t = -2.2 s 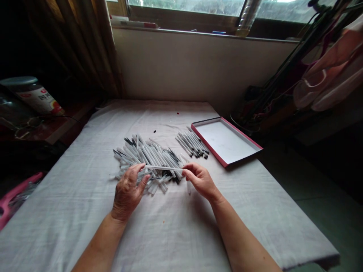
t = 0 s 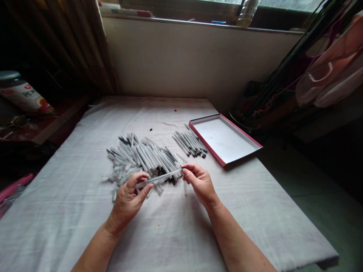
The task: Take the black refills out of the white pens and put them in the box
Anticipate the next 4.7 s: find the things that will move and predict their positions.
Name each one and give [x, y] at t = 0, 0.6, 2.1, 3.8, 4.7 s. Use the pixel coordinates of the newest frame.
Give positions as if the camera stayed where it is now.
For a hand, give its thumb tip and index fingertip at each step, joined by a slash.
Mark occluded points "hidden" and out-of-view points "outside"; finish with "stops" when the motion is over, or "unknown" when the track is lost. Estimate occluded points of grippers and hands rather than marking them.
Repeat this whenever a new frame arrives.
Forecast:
left hand: [151, 185]/[147, 177] [151, 183]/[146, 198] [152, 183]/[146, 196] [148, 180]/[146, 183] [154, 187]/[151, 194]
right hand: [182, 170]/[181, 168] [183, 172]/[182, 170] [192, 170]/[187, 168] [184, 171]/[180, 169] [184, 171]/[183, 182]

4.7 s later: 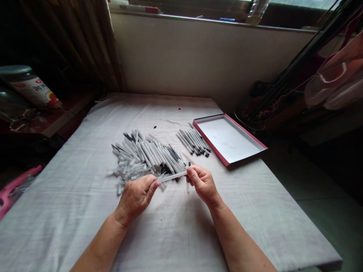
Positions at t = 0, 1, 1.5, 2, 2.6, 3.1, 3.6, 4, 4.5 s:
white pen: [170, 178] [163, 181] [160, 178] hidden hidden hidden hidden hidden hidden
white pen: hidden hidden hidden hidden hidden [187, 140] [166, 155] [165, 168] [167, 168]
left hand: [158, 183]/[155, 189] [155, 183]/[155, 182] [146, 180]/[136, 193] [139, 167]/[139, 160] [138, 168]/[141, 162] [139, 168]/[142, 162] [142, 171]/[138, 157] [147, 174]/[149, 169] [148, 174]/[149, 171]
right hand: [188, 168]/[187, 179] [171, 184]/[174, 193] [168, 175]/[175, 173] [163, 153]/[164, 155] [193, 145]/[191, 145] [193, 150]/[193, 150] [185, 160]/[181, 159] [186, 164]/[185, 163] [189, 162]/[186, 161]

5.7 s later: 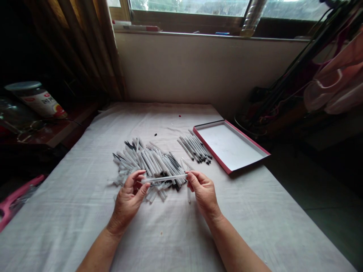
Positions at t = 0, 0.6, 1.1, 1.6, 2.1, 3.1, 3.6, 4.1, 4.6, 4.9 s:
white pen: [164, 178] [164, 181] [164, 181] [162, 179] [165, 181] [152, 171] [169, 184] [198, 163] [171, 164] hidden
left hand: [147, 183]/[144, 175] [148, 185]/[148, 183] [152, 187]/[150, 181] [147, 183]/[147, 186] [150, 185]/[150, 187] [140, 180]/[140, 176] [157, 191]/[160, 186] [135, 179]/[136, 193] [133, 175]/[133, 167] [132, 175]/[133, 169]
right hand: [188, 173]/[185, 173] [187, 174]/[184, 174] [186, 175]/[184, 174] [195, 173]/[194, 172] [195, 176]/[192, 175] [187, 175]/[183, 174] [189, 174]/[185, 190] [210, 165]/[203, 172] [169, 165]/[167, 163] [164, 164]/[167, 163]

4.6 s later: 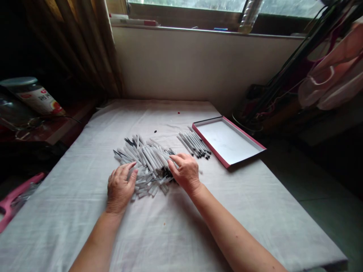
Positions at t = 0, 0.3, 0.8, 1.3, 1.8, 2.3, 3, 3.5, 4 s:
white pen: hidden hidden [187, 145] [183, 147] [168, 177] [169, 177] [170, 177] [170, 173] [170, 174]
left hand: [136, 170]/[135, 163] [134, 170]/[135, 164] [134, 170]/[136, 165] [141, 173]/[143, 164] [153, 184]/[153, 173] [153, 184]/[153, 182] [156, 184]/[155, 180] [156, 182]/[153, 176] [155, 182]/[151, 177]
right hand: [170, 160]/[169, 158] [166, 160]/[168, 158] [193, 155]/[194, 156] [198, 156]/[196, 159] [190, 172]/[190, 176] [191, 172]/[190, 171] [192, 168]/[190, 171] stops

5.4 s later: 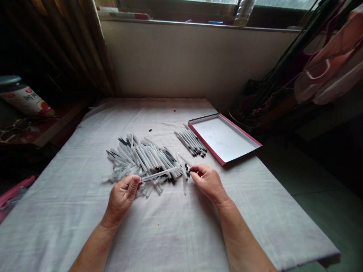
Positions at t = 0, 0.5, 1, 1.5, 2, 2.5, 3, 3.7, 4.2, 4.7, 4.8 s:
white pen: [159, 174] [161, 178] [163, 179] [145, 168] [160, 176] [164, 182] [175, 161] hidden hidden hidden hidden
left hand: [140, 178]/[139, 190] [143, 180]/[141, 190] [143, 181]/[142, 189] [129, 174]/[129, 178] [143, 180]/[143, 182] [150, 186]/[147, 193] [118, 167]/[120, 178] [130, 171]/[130, 163] stops
right hand: [192, 173]/[189, 172] [189, 171]/[185, 168] [187, 172]/[187, 174] [196, 162]/[196, 163] [184, 170]/[182, 172] [180, 175]/[180, 186] [188, 167]/[184, 165] [153, 160]/[155, 158] [189, 148]/[191, 146] stops

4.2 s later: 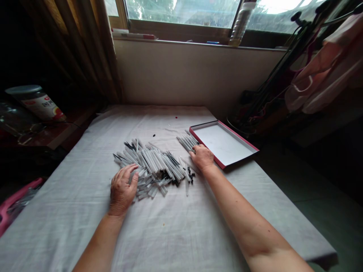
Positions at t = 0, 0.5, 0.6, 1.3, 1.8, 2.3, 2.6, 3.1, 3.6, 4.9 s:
white pen: hidden [185, 147] [183, 142] [164, 177] [170, 177] [168, 175] [164, 178] [165, 176] [164, 177] [167, 177]
left hand: [137, 173]/[138, 167] [137, 174]/[139, 167] [138, 174]/[139, 166] [149, 181]/[149, 175] [156, 183]/[156, 180] [151, 182]/[151, 180] [145, 178]/[146, 183] [147, 179]/[146, 185] [149, 180]/[148, 181] [150, 181]/[147, 191]
right hand: [191, 152]/[193, 150] [194, 149]/[195, 150] [193, 151]/[193, 151] [186, 169]/[185, 178] [191, 166]/[190, 179] [187, 171]/[184, 172] [185, 175]/[181, 173] [186, 172]/[183, 172] [185, 172]/[182, 172] [190, 174]/[187, 172]

